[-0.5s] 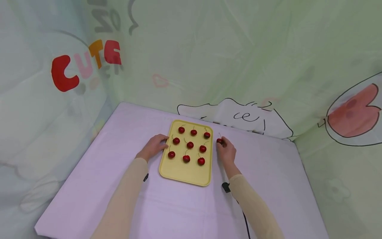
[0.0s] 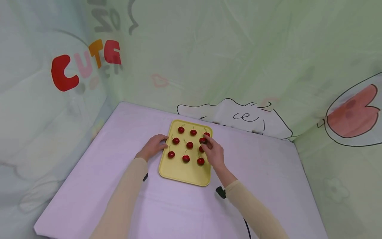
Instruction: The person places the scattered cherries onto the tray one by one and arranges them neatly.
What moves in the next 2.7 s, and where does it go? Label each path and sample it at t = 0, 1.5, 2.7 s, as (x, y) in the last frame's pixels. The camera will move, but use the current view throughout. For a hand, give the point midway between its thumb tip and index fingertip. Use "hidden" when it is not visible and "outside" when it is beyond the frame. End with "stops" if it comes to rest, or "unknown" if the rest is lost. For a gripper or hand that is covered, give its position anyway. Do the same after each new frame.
red cherry with stem: (203, 141) (171, 168) (171, 169)
right hand: (212, 140) (178, 167) (185, 170)

